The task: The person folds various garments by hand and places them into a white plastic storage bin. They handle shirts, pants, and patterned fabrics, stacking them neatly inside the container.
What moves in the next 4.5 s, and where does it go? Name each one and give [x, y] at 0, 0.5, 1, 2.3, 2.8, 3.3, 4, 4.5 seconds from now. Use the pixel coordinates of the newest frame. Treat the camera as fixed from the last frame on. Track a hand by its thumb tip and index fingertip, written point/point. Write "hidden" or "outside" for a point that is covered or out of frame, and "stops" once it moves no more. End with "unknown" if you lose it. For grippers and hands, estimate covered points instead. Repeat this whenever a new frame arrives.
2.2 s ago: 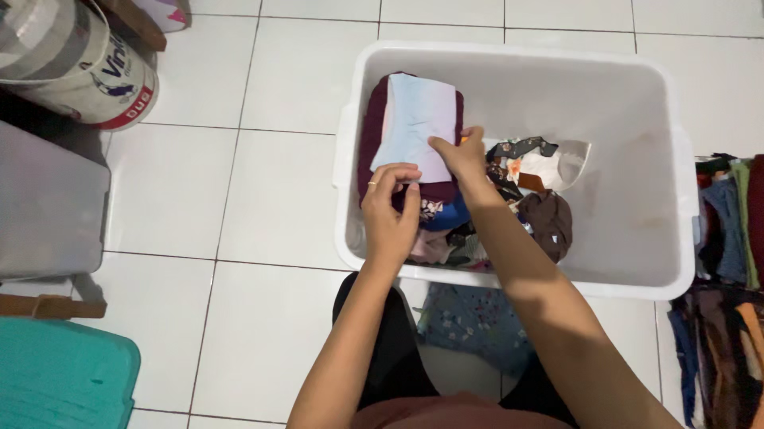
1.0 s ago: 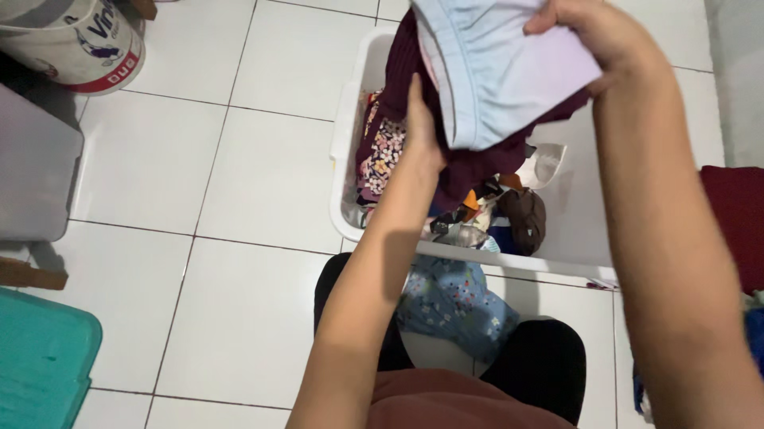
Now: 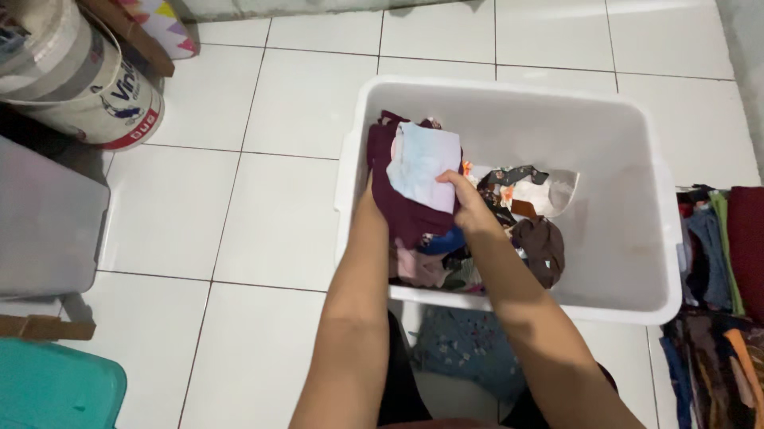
pastel shorts with folded maroon garment: [420, 173] [412, 165] [392, 172] [405, 194] [405, 194] [405, 194] hidden hidden
light blue floral garment: [463, 346] [463, 346] [463, 346] [492, 358] [553, 269] [405, 135] [403, 179] [397, 173]
left hand: [389, 139]/[415, 134] [390, 163]/[395, 165] [419, 187]/[409, 149] [453, 325]/[447, 300] [433, 236]/[483, 229] [352, 129]/[335, 125] [379, 162]/[365, 160] [412, 170]/[390, 138]
right hand: [439, 179]/[430, 169] [426, 180]/[422, 168] [468, 204]/[478, 187] [500, 369]/[499, 341] [588, 298]/[567, 257] [413, 218]/[389, 199] [385, 158]/[387, 130] [467, 126]/[459, 124]

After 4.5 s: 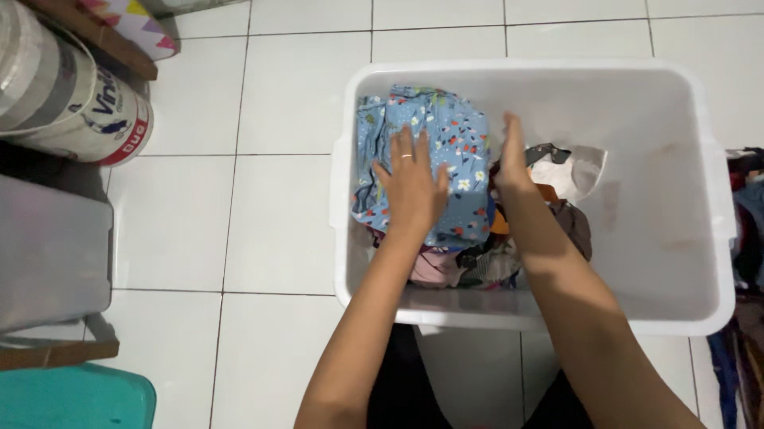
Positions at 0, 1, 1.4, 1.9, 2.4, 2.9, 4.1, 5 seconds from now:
light blue floral garment: [424, 164] [410, 146] [390, 170] stops
sage green garment: outside outside outside outside outside outside outside [673, 317]
mustard yellow patterned garment: outside outside outside outside outside outside outside [665, 394]
maroon batik garment: outside outside outside outside outside outside [747, 348] [657, 338]
clothes stack with orange garment: outside outside outside outside outside outside [749, 394] [646, 384]
left hand: [445, 170]/[420, 133] [448, 186]/[422, 140] [611, 348]/[622, 302] [693, 428]/[708, 408] [623, 308]/[577, 287] [596, 274]/[587, 277] [698, 318]/[689, 308] [578, 310]/[571, 296]
right hand: [506, 114]/[495, 110] [625, 194]/[624, 170] [712, 425]/[702, 391] outside [671, 337]/[654, 334] [632, 274]/[642, 283] outside outside

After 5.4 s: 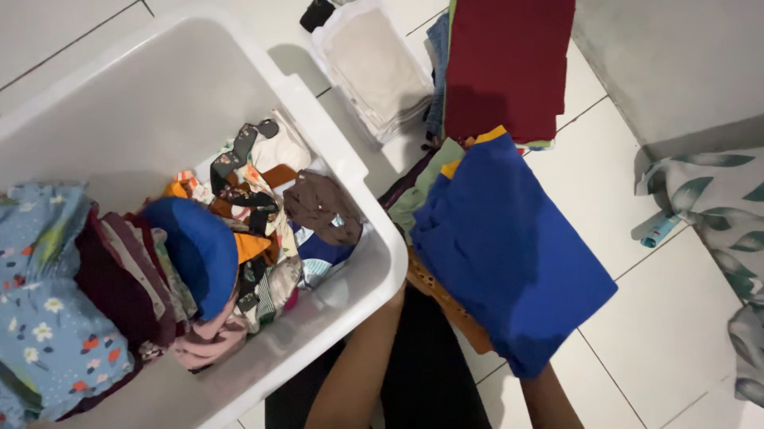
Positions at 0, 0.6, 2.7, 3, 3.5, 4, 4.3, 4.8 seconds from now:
blue shirt with yellow collar: [511, 250] [523, 278] outside [157, 221] [269, 224] [271, 218] [270, 216] [288, 226]
sage green garment: [424, 188] [501, 233] stops
mustard yellow patterned garment: [439, 296] [532, 198] stops
left hand: [392, 233]/[393, 229] [467, 333]/[468, 316] outside [177, 134]/[145, 121] [248, 198]/[211, 195] [231, 196]/[206, 192] [267, 208]/[239, 187] [288, 219]/[256, 201]
right hand: [522, 289]/[509, 278] [587, 282]/[622, 271] [261, 276]/[214, 219] [301, 244]/[291, 216] [350, 236]/[363, 216] [354, 231]/[357, 221] [307, 225]/[297, 204] [306, 231]/[293, 196]

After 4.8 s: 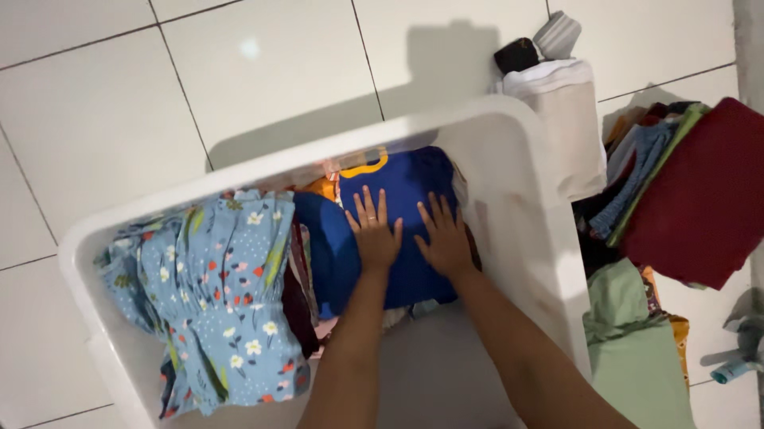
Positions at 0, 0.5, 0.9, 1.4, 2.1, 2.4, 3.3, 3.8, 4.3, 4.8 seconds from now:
blue shirt with yellow collar: [400, 226] [409, 244] [418, 304] stops
sage green garment: [633, 352] [633, 352] [633, 352] [630, 349] outside [526, 346] [403, 165] [389, 158] stops
mustard yellow patterned garment: [679, 340] [679, 340] [679, 340] [679, 340] [679, 340] [679, 340] [679, 340] [679, 340] [612, 359] [678, 371]
left hand: [400, 217]/[379, 189] [439, 214]/[426, 179] outside [575, 365]/[589, 367] outside [495, 287]/[512, 271] [390, 179]/[399, 162] [576, 326]/[599, 317] outside outside/[543, 416]
right hand: [414, 238]/[419, 202] [474, 319]/[470, 284] outside [610, 427]/[614, 405] outside outside/[622, 405] [409, 283]/[392, 264] [596, 412]/[616, 403] [544, 370]/[591, 354] [695, 425]/[722, 379]

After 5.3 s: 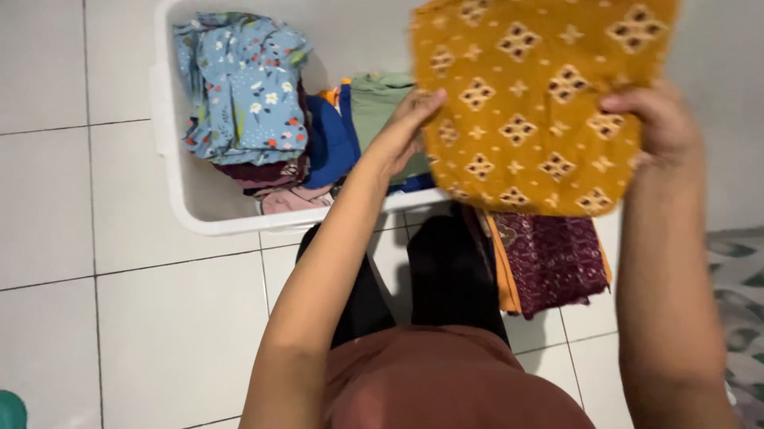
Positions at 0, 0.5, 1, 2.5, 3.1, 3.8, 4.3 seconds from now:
mustard yellow patterned garment: [537, 101] [404, 85] [388, 120] [372, 88] stops
maroon batik garment: [552, 260] [552, 260] [552, 260] [565, 226] [566, 218] [566, 243] [569, 233]
left hand: [441, 95]/[441, 87] [384, 76]/[374, 65] [361, 111]/[339, 91] [529, 220]/[538, 208] [509, 223]/[514, 211] [509, 209]/[514, 199] [504, 206]/[511, 196]
right hand: [612, 109]/[596, 67] [427, 72]/[424, 59] [403, 93]/[415, 63] [506, 236]/[526, 220] [499, 206]/[535, 183] [625, 209]/[604, 208] [497, 200]/[521, 182]

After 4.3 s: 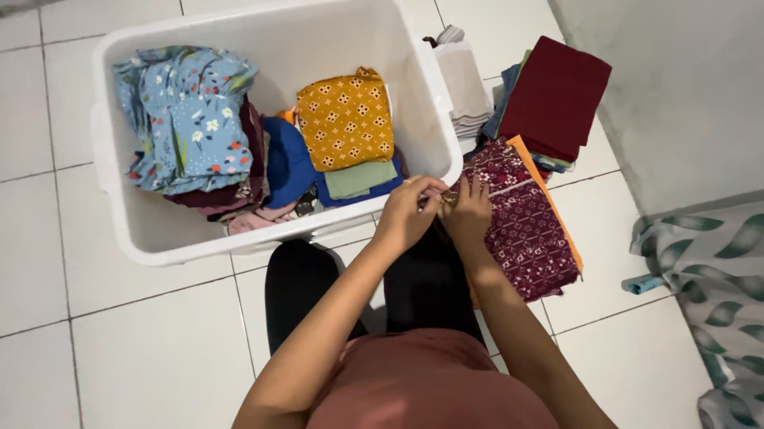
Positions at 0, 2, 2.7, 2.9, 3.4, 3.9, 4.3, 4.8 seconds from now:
maroon batik garment: [519, 220] [366, 76] [347, 130] [344, 131] [348, 137] [346, 134] [344, 139] [342, 123]
left hand: [437, 197]/[442, 187] outside [337, 176]/[342, 168] [338, 181]/[343, 175] [341, 191]/[347, 187] [343, 194]/[351, 188] [342, 197]/[347, 193] [372, 117]/[373, 110]
right hand: [445, 197]/[464, 177] outside [372, 149]/[373, 147] [380, 159]/[377, 153] [359, 101]/[380, 94] [359, 74]/[364, 61] [333, 132]/[325, 103] [489, 90]/[484, 79]

